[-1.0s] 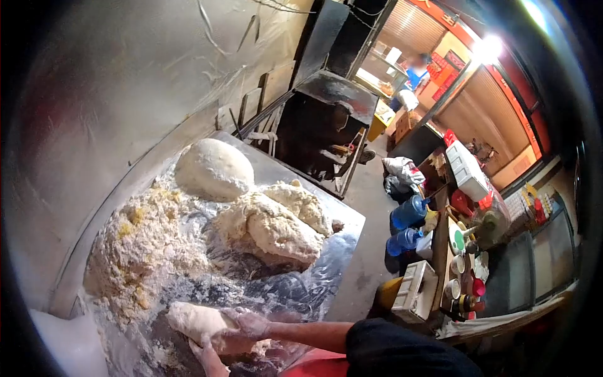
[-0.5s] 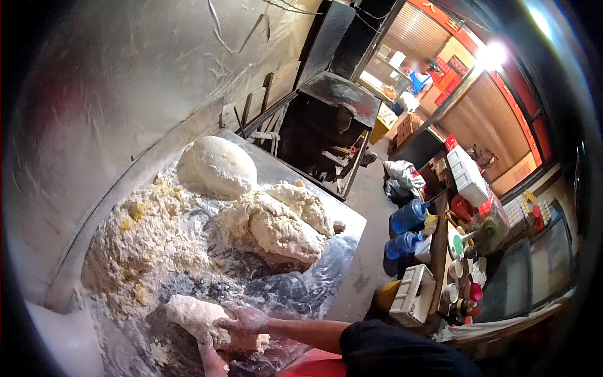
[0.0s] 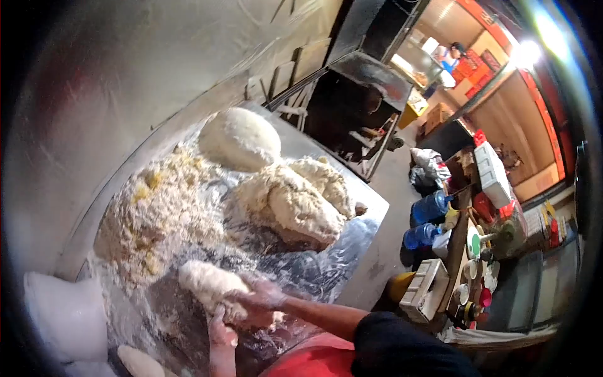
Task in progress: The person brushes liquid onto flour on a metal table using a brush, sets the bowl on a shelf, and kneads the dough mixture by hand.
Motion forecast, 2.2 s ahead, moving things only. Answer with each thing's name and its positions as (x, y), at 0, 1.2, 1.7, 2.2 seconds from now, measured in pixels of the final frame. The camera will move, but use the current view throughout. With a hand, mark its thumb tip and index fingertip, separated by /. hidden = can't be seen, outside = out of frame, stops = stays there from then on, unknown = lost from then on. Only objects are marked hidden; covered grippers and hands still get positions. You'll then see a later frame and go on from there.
small oblong lump of kneaded dough: (222, 292) (306, 176) stops
left hand: (222, 304)/(226, 307) (257, 246)/(246, 228) (256, 239)/(249, 218) (309, 342)/(307, 321)
right hand: (231, 294)/(243, 272) (315, 198)/(329, 169) stops

